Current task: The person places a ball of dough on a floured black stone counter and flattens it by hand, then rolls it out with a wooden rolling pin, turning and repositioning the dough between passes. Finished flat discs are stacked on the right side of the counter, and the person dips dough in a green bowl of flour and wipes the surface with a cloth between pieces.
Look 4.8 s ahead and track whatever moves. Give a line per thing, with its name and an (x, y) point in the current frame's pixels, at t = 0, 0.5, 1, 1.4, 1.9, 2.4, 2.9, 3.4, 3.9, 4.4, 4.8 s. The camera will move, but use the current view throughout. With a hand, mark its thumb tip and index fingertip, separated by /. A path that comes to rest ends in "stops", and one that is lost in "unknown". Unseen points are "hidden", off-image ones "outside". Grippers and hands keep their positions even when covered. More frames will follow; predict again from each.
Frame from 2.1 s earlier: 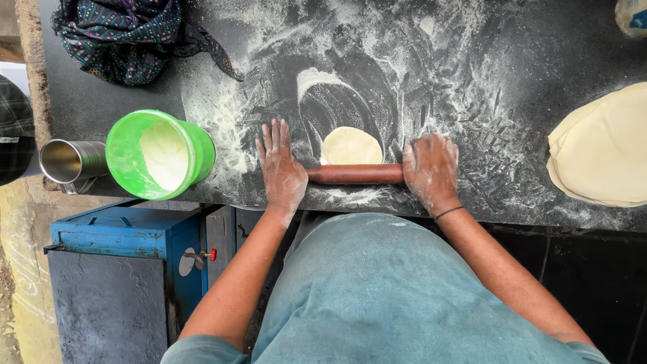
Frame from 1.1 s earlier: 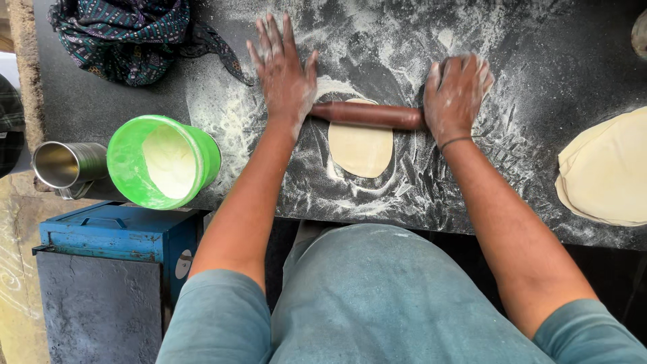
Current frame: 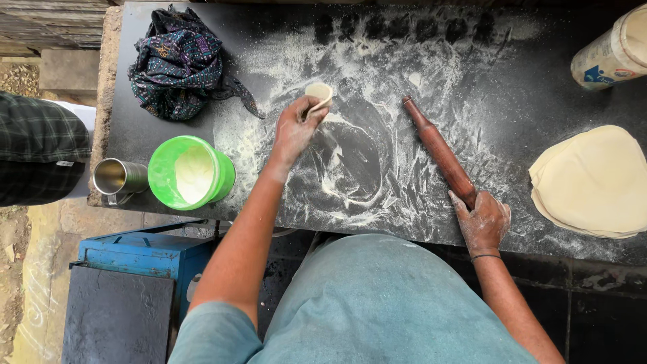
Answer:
wooden rolling pin: (444, 158) (443, 158) (394, 172) (365, 174) (356, 195) (355, 192) (359, 152) (443, 153) (447, 142) (457, 148) (462, 147)
single piece of dough: (318, 96) (349, 196) (362, 180) (360, 172) (358, 172) (356, 165) (357, 158) (360, 165) (333, 149) (350, 196) (375, 160)
left hand: (324, 117)/(323, 111) (377, 222)/(366, 194) (359, 175)/(326, 145) (310, 132)/(291, 109) (304, 164)/(290, 141) (305, 163)/(292, 144) (312, 121)/(295, 101) (347, 148)/(331, 133) (337, 125)/(329, 121) (372, 220)/(369, 204) (406, 184)/(403, 146)
right hand: (451, 198)/(473, 208) (451, 199)/(473, 210) (442, 183)/(448, 209) (416, 140)/(433, 133) (404, 170)/(413, 148) (402, 171)/(407, 149) (400, 127)/(414, 116) (455, 199)/(473, 201) (454, 194)/(470, 198) (464, 197)/(484, 205) (467, 198)/(488, 205)

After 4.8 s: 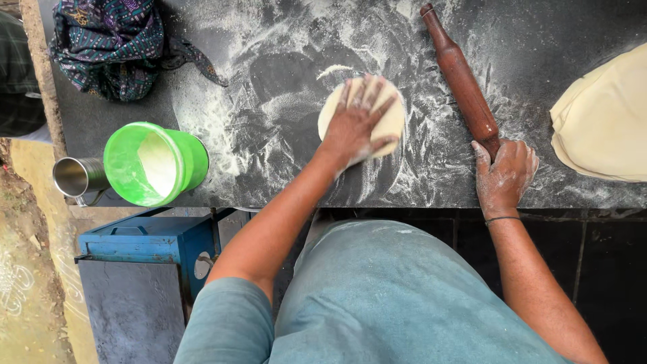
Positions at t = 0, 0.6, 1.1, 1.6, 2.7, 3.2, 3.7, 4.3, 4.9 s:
wooden rolling pin: (465, 86) (466, 86) (464, 87) (463, 88) (351, 128) (361, 73) (409, 126) (466, 87) (383, 120)
single piece of dough: (362, 117) (359, 128) (362, 126) (353, 128) (351, 120) (358, 115) (352, 117) (313, 117) (345, 135)
left hand: (401, 141)/(395, 95) (333, 134)/(309, 126) (338, 135)/(324, 126) (343, 128)/(313, 101) (286, 96)/(257, 75) (303, 25)/(286, 11) (316, 103)/(306, 88) (306, 108)/(283, 89) (336, 124)/(295, 97)
right hand: (473, 147)/(497, 152) (474, 145)/(498, 151) (472, 144)/(496, 151) (469, 146)/(493, 152) (401, 93)/(412, 59) (422, 21)/(444, 6) (436, 168)/(458, 166) (469, 146)/(491, 151) (416, 165)/(435, 158)

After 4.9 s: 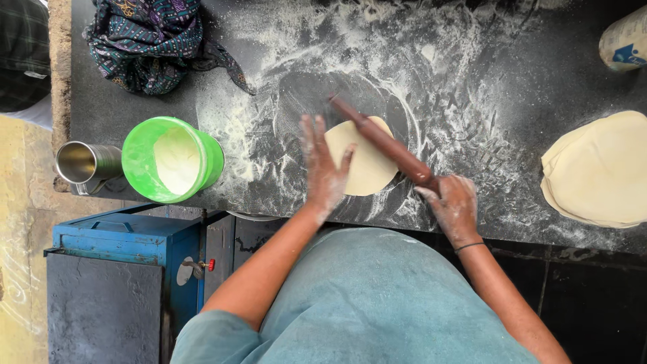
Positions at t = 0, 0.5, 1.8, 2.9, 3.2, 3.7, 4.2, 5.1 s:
wooden rolling pin: (390, 148) (349, 110) (366, 139) (445, 99) (447, 97) (456, 94) (459, 93) (463, 93)
single piece of dough: (361, 157) (355, 149) (358, 141) (357, 153) (352, 165) (356, 164) (350, 163) (340, 163)
left hand: (354, 146)/(318, 115) (286, 63)/(258, 38) (317, 106)/(305, 79) (363, 119)/(360, 110) (342, 185)/(344, 178) (358, 190)/(358, 177) (395, 165)/(406, 154) (334, 152)/(325, 139)
right hand: (417, 192)/(435, 188) (405, 77)/(428, 55) (413, 126)/(428, 104) (454, 151)/(472, 158) (455, 149)/(473, 157) (467, 147)/(488, 152) (470, 147)/(490, 153) (474, 149)/(491, 154)

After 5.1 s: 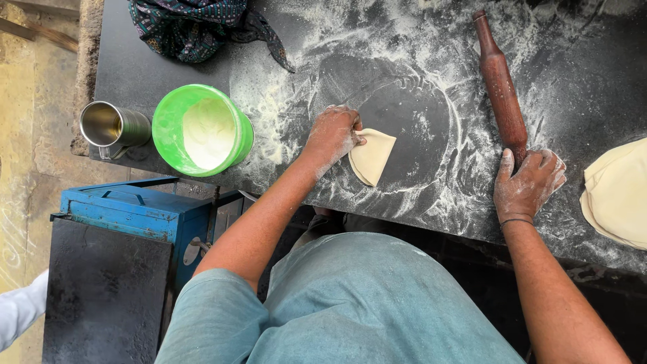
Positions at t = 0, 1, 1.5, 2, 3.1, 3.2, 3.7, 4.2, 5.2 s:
wooden rolling pin: (503, 97) (495, 97) (416, 72) (321, 123) (298, 126) (295, 129) (299, 130) (329, 110) (320, 122)
single piece of dough: (371, 155) (389, 133) (398, 134) stops
left hand: (364, 143)/(356, 129) (452, 154)/(451, 111) (412, 86)/(436, 57) (326, 134)/(324, 106) (326, 125)/(317, 99) (324, 122)/(315, 96) (327, 124)/(313, 102) (328, 126)/(313, 100) (320, 139)/(305, 115)
right hand: (508, 155)/(524, 163) (501, 157)/(520, 155) (501, 151)/(534, 139) (437, 153)/(455, 129) (222, 114)/(214, 105) (225, 106)/(220, 97) (233, 105)/(229, 105) (399, 86)/(403, 78) (404, 151)/(417, 144)

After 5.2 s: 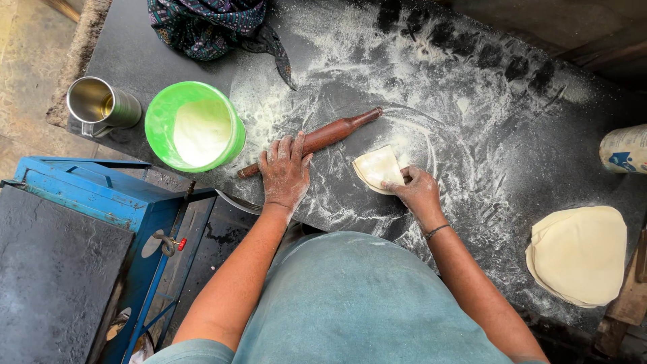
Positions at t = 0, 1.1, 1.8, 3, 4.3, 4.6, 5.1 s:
wooden rolling pin: (311, 142) (309, 142) (306, 139) (391, 180) hidden (470, 187) (461, 192)
single piece of dough: (379, 169) (399, 181) (381, 175) (391, 169) (403, 160) (386, 119) (376, 194)
left hand: (309, 157)/(299, 132) (306, 158)/(296, 133) (303, 156)/(293, 131) (359, 137)/(344, 102) (413, 149)/(411, 127) (387, 133)/(384, 119) (384, 227)/(385, 194)
right hand: (384, 183)/(397, 179) (383, 188)/(394, 161) (364, 185)/(386, 149) (444, 157)/(466, 145) (441, 151)/(457, 166) (457, 224)/(472, 241) (450, 233)/(463, 251)

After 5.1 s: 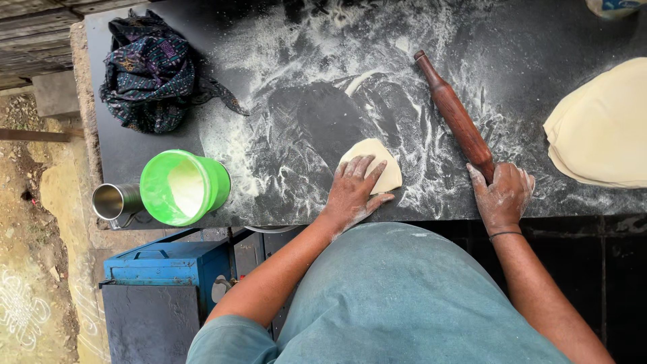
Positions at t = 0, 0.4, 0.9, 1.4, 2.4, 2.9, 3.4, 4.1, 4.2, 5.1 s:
wooden rolling pin: (460, 123) (458, 117) (367, 181) (368, 152) (426, 134) (459, 117) (460, 120) (463, 120) (456, 127) (353, 179)
single piece of dough: (372, 167) (360, 125) (367, 151) (365, 146) (367, 145) (367, 146) (351, 162) (319, 116) (341, 138) (357, 156)
left hand: (391, 194)/(382, 163) (399, 154)/(372, 108) (302, 166)/(283, 130) (313, 120)/(284, 98) (342, 134)/(326, 121) (353, 125)/(348, 118) (366, 187)/(367, 177) (359, 136)/(331, 98) (376, 162)/(348, 123) (292, 162)/(272, 131)
right hand: (469, 170)/(492, 182) (468, 169)/(491, 180) (404, 192)/(424, 161) (415, 116)/(434, 84) (447, 179)/(473, 182) (469, 166)/(493, 173) (469, 167)/(492, 176) (474, 169)/(498, 177) (469, 174)/(493, 181) (402, 157)/(405, 130)

